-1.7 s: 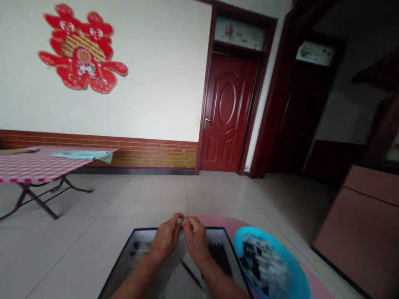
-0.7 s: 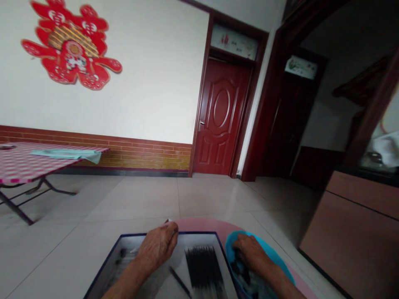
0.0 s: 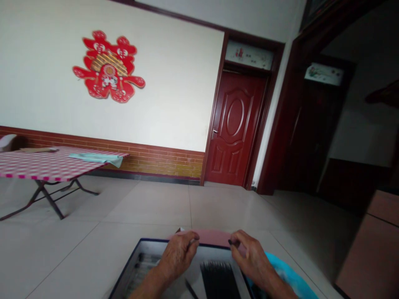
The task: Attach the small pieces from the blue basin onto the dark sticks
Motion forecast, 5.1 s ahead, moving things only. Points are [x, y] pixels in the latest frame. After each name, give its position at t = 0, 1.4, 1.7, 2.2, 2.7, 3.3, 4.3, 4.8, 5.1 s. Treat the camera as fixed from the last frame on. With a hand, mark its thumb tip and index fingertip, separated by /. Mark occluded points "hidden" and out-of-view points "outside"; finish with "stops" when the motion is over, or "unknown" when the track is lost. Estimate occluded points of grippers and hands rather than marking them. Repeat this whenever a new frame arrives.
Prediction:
clear pen barrel: [194, 241] [189, 229] [189, 233] [189, 235] [189, 236] [192, 236] hidden hidden hidden
small black pen tip: [231, 242] hidden [197, 230] [195, 232] [193, 235] [195, 236] [195, 237] stops
left hand: [197, 241]/[200, 242] [189, 231]/[195, 234] [191, 234]/[194, 234] [192, 237]/[195, 236] [188, 237]/[193, 239] [190, 239]/[193, 240] [191, 240]/[195, 242] [190, 239]/[194, 241] [192, 241]/[195, 244]

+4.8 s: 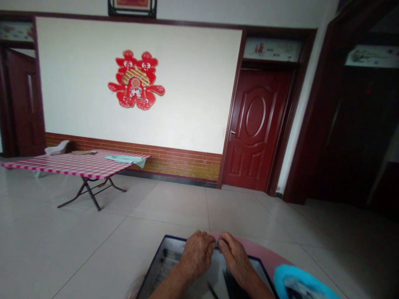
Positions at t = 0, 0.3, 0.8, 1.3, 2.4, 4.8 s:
clear pen barrel: hidden hidden hidden hidden [198, 239] [218, 250]
left hand: [213, 243]/[216, 245] [215, 245]/[217, 248] [212, 244]/[216, 248] [214, 245]/[215, 254] [202, 224]/[200, 218] [218, 251]/[225, 248]
right hand: [221, 239]/[218, 245] [219, 238]/[217, 249] [221, 241]/[218, 249] [219, 238]/[221, 254] [203, 254]/[199, 271] [280, 273]/[280, 273]

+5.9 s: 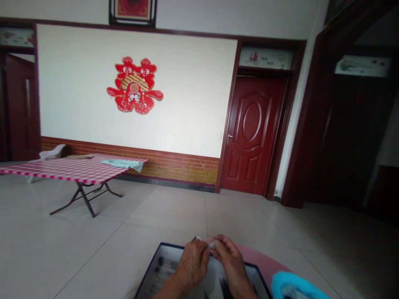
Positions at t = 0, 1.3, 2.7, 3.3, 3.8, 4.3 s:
right hand: [216, 240]/[216, 238] [217, 242]/[212, 237] [216, 245]/[211, 236] [216, 246]/[210, 238] [213, 250]/[209, 242] [213, 250]/[208, 244]

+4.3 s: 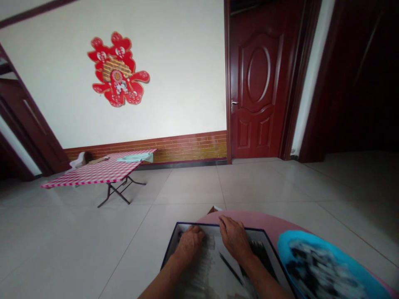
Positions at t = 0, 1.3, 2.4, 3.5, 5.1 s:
clear pen barrel: hidden hidden [208, 235] [218, 235] [226, 232]
right hand: [222, 223]/[218, 218] [222, 224]/[218, 220] [213, 227]/[209, 225] [238, 254]/[231, 257] unknown

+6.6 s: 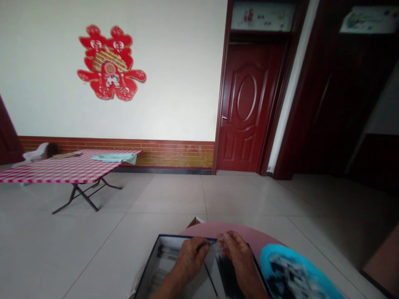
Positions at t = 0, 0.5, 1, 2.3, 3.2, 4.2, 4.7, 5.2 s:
clear pen barrel: [210, 243] [208, 242] [203, 246] [201, 241] [195, 236] [170, 218] [172, 219] [176, 219]
left hand: [206, 247]/[211, 248] [207, 248]/[212, 236] [204, 248]/[208, 243] [201, 244]/[206, 236] [198, 237]/[201, 235] [174, 217]/[175, 215] [176, 218]/[177, 216] [179, 219]/[180, 216]
right hand: [224, 234]/[221, 235] [223, 237]/[217, 243] [264, 247]/[257, 245] [278, 268]/[273, 267] [225, 237]/[219, 238] unknown

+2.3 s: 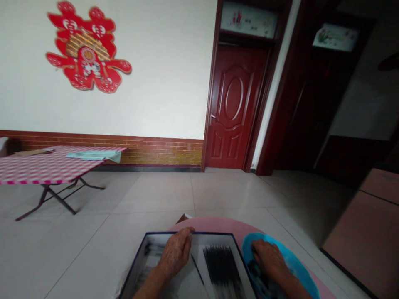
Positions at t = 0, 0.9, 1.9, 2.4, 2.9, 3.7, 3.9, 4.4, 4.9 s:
clear pen barrel: [189, 235] [183, 230] [158, 215] [160, 216] [164, 216] [188, 231] [188, 231] [189, 234] [189, 234]
small black pen tip: hidden [209, 231] hidden hidden hidden [193, 232] stops
left hand: [189, 238]/[194, 230] [186, 231]/[189, 229] [162, 214]/[163, 211] [164, 214]/[165, 212] [167, 215]/[168, 213] [187, 234]/[190, 228] [188, 235]/[192, 230] [187, 238]/[192, 232] [188, 238]/[191, 234]
right hand: [258, 253]/[254, 252] [212, 229]/[206, 231] unknown

